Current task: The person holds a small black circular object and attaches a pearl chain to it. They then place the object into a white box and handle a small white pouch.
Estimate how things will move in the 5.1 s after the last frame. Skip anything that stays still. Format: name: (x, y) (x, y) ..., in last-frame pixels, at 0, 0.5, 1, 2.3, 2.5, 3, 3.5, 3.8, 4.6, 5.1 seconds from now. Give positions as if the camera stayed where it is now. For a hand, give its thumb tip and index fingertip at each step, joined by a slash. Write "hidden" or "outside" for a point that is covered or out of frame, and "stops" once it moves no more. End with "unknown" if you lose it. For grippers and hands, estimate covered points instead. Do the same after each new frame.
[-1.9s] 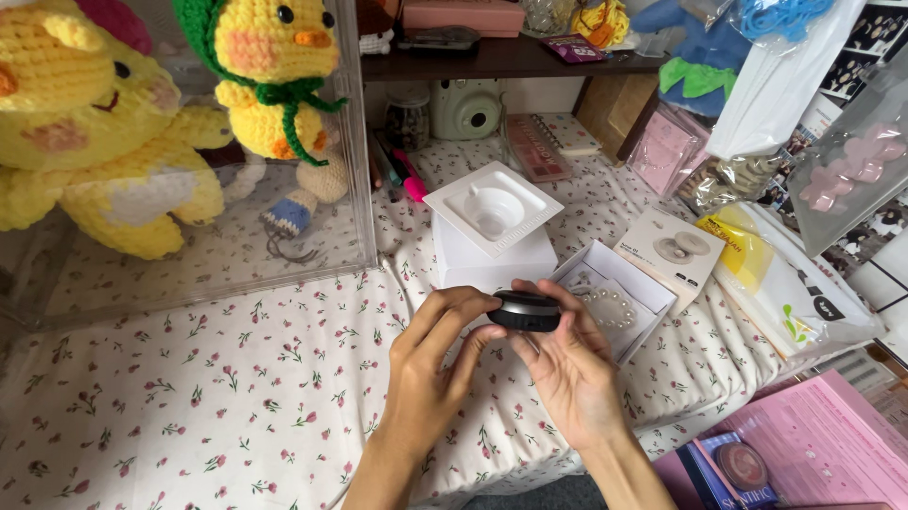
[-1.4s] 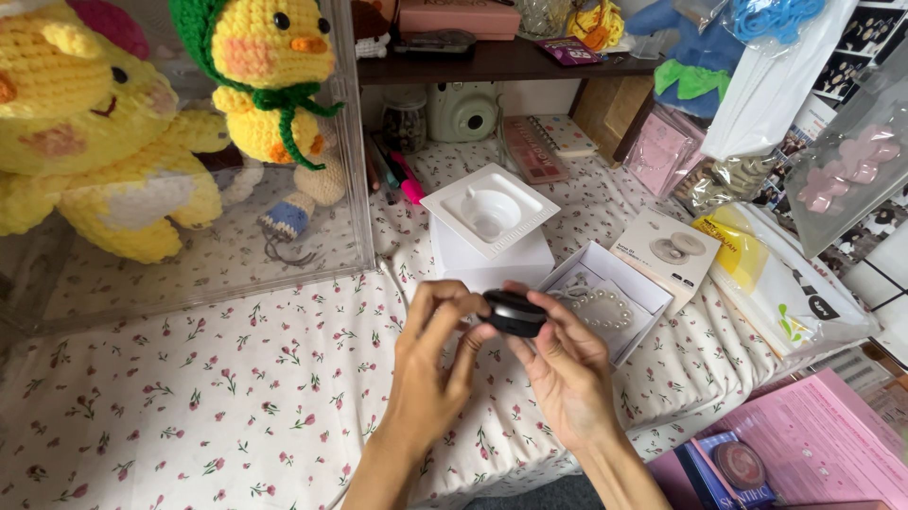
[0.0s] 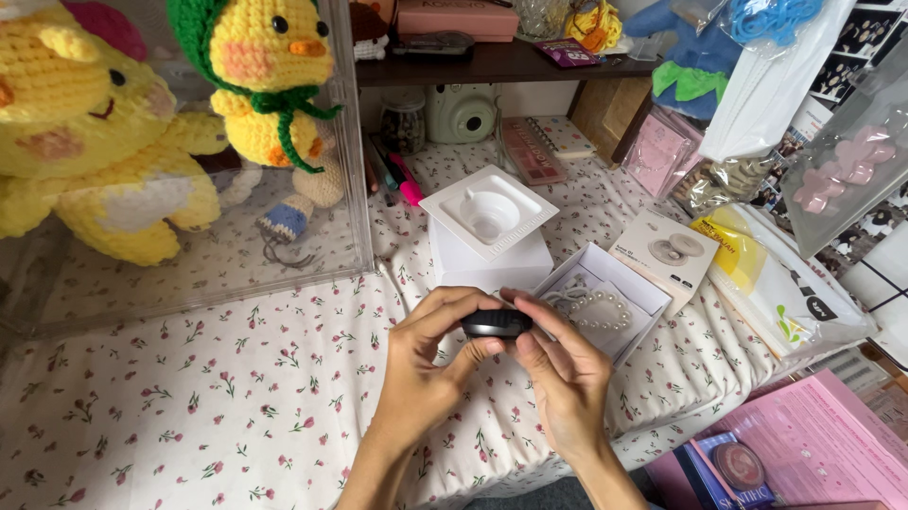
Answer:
round black case: (497, 323) (481, 328) (469, 337) (489, 329) (494, 334) (496, 340) (479, 328) (497, 307) (494, 314) (491, 320)
left hand: (504, 344)/(502, 306) (463, 309)/(488, 312) (445, 306)/(465, 310) (508, 347)/(499, 301) (505, 351)/(508, 310) (504, 360)/(517, 319) (479, 341)/(412, 231) (486, 327)/(479, 282) (482, 324)/(477, 294) (493, 340)/(497, 299)
right hand: (524, 342)/(521, 304) (490, 354)/(498, 315) (481, 365)/(484, 341) (520, 335)/(522, 312) (520, 341)/(521, 304) (531, 338)/(527, 315) (506, 347)/(524, 271) (516, 328)/(529, 271) (518, 326)/(514, 295) (503, 345)/(507, 310)

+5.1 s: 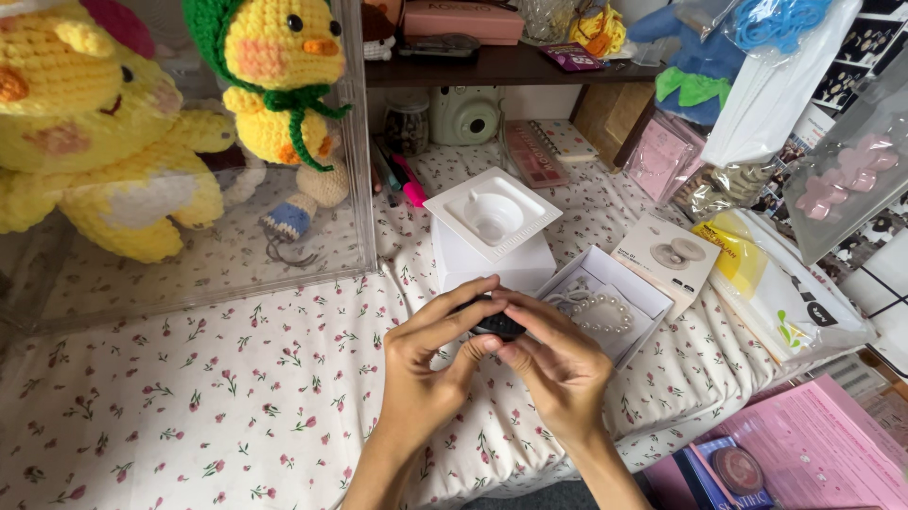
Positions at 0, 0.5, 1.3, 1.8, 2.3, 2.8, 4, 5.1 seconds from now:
round black case: (494, 320) (484, 314) (475, 331) (470, 317) (459, 318) (435, 315) (437, 325) (429, 322)
pearl chain with heart clasp: (602, 313) (602, 313) (602, 313) (602, 313) (590, 314) (490, 339) (491, 322) (478, 327)
left hand: (496, 340)/(501, 300) (471, 314)/(485, 275) (462, 306)/(481, 297) (484, 317)/(471, 289) (470, 308)/(470, 288) (456, 303)/(449, 278) (481, 321)/(461, 308) (470, 323)/(453, 302)
right hand: (506, 346)/(510, 311) (495, 347)/(501, 315) (499, 351)/(490, 331) (586, 310)/(582, 290) (597, 322)/(580, 302) (523, 301)/(500, 298) (510, 313)/(499, 304) (493, 323)/(486, 288)

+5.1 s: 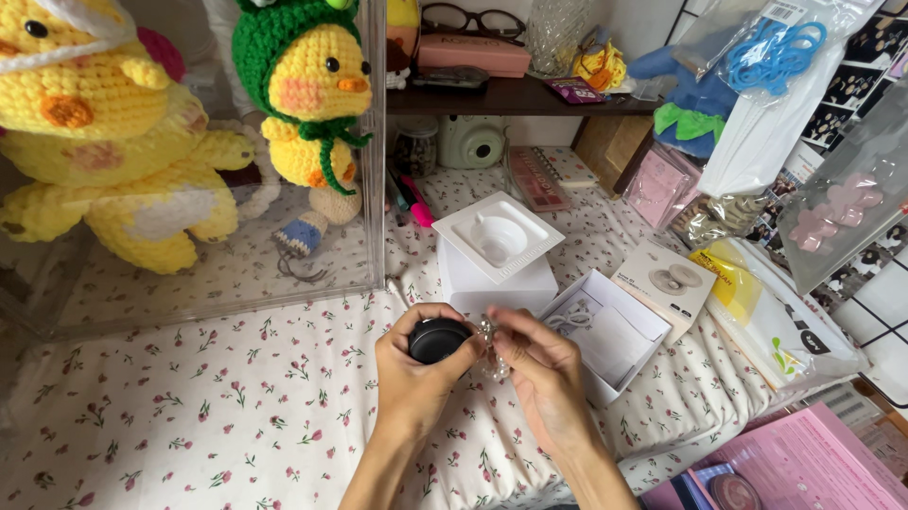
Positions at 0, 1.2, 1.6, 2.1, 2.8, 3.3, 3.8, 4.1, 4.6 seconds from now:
round black case: (438, 341) (465, 365) (462, 365) (464, 367) (461, 364) (477, 381) (480, 384) (486, 397) (487, 379)
pearl chain with heart clasp: (492, 350) (538, 390) (540, 394) (542, 398) (556, 403) (548, 375) (545, 373) (545, 368) (544, 338)
left hand: (478, 344)/(462, 323) (497, 366)/(483, 341) (496, 365)/(483, 341) (496, 367)/(486, 345) (514, 374)/(493, 325) (508, 394)/(468, 287) (509, 396)/(480, 293) (504, 408)/(507, 320) (525, 397)/(503, 340)
right hand: (500, 345)/(493, 310) (514, 340)/(507, 356) (517, 348)/(506, 357) (518, 353)/(509, 365) (540, 351)/(528, 346) (517, 375)/(508, 361) (515, 374)/(509, 361) (517, 383)/(514, 372) (517, 361)/(506, 321)

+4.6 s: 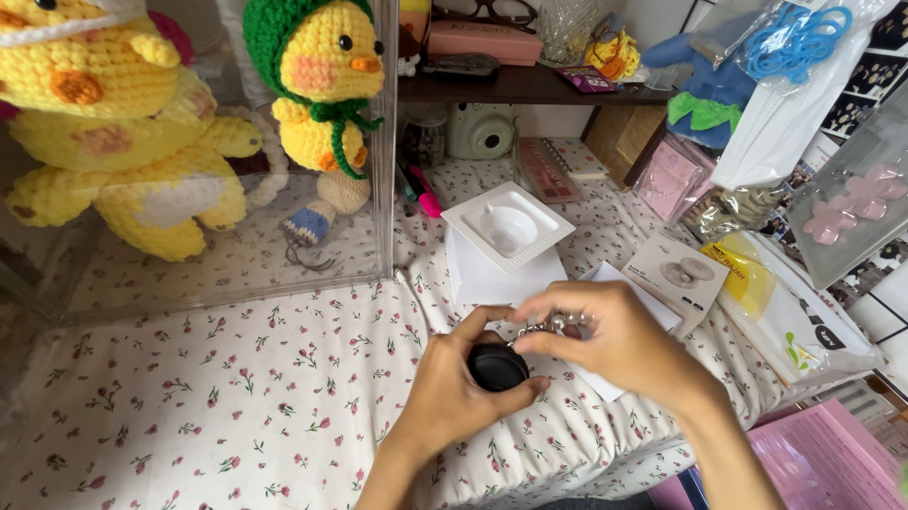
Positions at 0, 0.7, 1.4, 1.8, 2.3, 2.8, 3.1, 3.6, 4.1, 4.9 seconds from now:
round black case: (497, 368) (514, 385) (524, 369) (498, 337) (481, 332) (484, 338) (486, 342) (480, 340) (472, 336) (459, 325)
pearl chain with heart clasp: (559, 326) (563, 279) (526, 266) (521, 271) (459, 285) (467, 291) (472, 295) (467, 295) (480, 294) (496, 317)
white molded plastic tray: (508, 225) (508, 225) (508, 225) (508, 225) (543, 268) (520, 224) (513, 219) stops
coiled white USB cable: (580, 311) (580, 311) (580, 311) (580, 311) (580, 311) (580, 311) (580, 311) (587, 276) (556, 303) (512, 335)
left hand: (535, 387)/(513, 330) (525, 392)/(542, 353) (524, 374)/(545, 334) (490, 331)/(502, 288) (472, 330)/(486, 279) (480, 329)/(497, 289) (484, 335)/(499, 299) (478, 332)/(491, 296) (490, 331)/(480, 303) (456, 311)/(450, 285)
right hand: (527, 351)/(516, 311) (581, 274)/(567, 218) (547, 242)/(536, 214) (575, 260)/(563, 248) (584, 304)/(588, 271) (556, 234)/(556, 230) (588, 226)/(589, 222) (589, 303)/(586, 283) (564, 322)/(553, 297) (524, 343)/(524, 332)

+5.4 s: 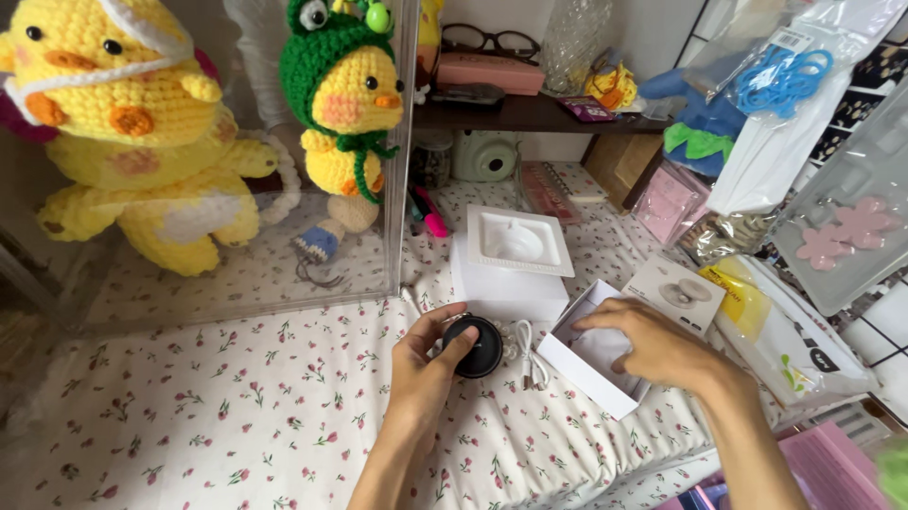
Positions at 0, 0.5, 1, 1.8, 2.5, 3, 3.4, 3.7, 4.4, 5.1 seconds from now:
round black case: (471, 346) (482, 360) hidden hidden hidden hidden hidden hidden (488, 373) (488, 373)
white pouch with recycling symbol: (602, 348) (558, 292) (485, 353) (512, 356) (495, 344) (495, 344) (508, 362) (547, 420) (396, 372) (364, 366)
open white box base: (602, 350) (602, 350) (602, 350) (602, 350) (611, 358) (623, 368) stops
small white aromatic tablet sachet: hidden hidden (623, 350) (623, 350) (623, 350) (623, 350) (623, 350) (608, 348) (571, 298) (505, 343)
left hand: (471, 332)/(466, 307) (484, 351)/(475, 328) (482, 333)/(495, 330) (499, 345)/(463, 282) (470, 326)/(436, 289) (470, 327)/(440, 291) (497, 340)/(455, 286) (534, 399)/(530, 335) (373, 356)/(388, 324) (465, 345)/(449, 308)
right hand: (622, 368)/(573, 329) (595, 301)/(587, 291) (530, 379)/(508, 349) (566, 341)/(556, 329) (617, 343)/(624, 344) (666, 434)/(646, 406) (616, 363)/(627, 340) (615, 364)/(630, 333) (579, 325)/(586, 282) (516, 364)/(511, 354)

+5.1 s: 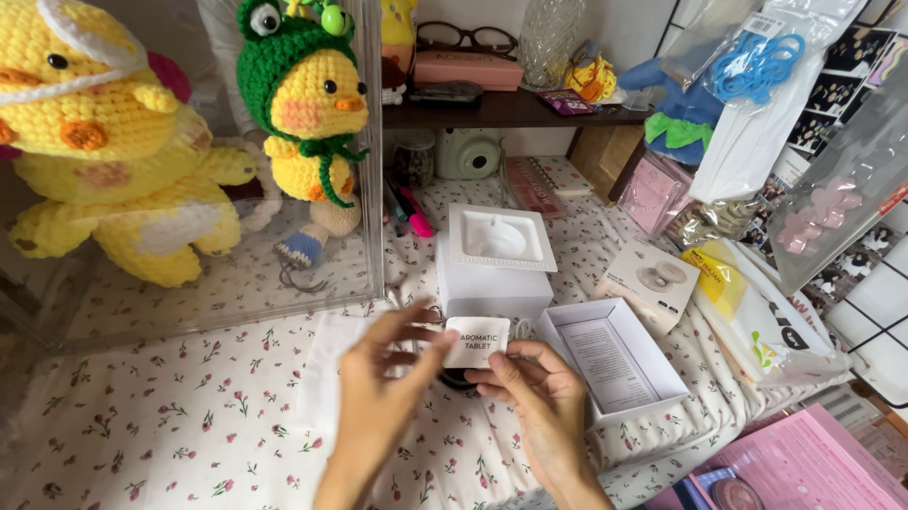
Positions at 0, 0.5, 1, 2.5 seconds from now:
small white aromatic tablet sachet: (477, 343) (481, 346) (483, 386) (500, 345)
left hand: (446, 345)/(430, 309) (471, 360)/(463, 337) (470, 369)/(473, 354) (471, 368)/(473, 337)
right hand: (501, 362)/(496, 352) (510, 363)/(509, 341) (509, 371)/(504, 354) (538, 357)/(542, 334)

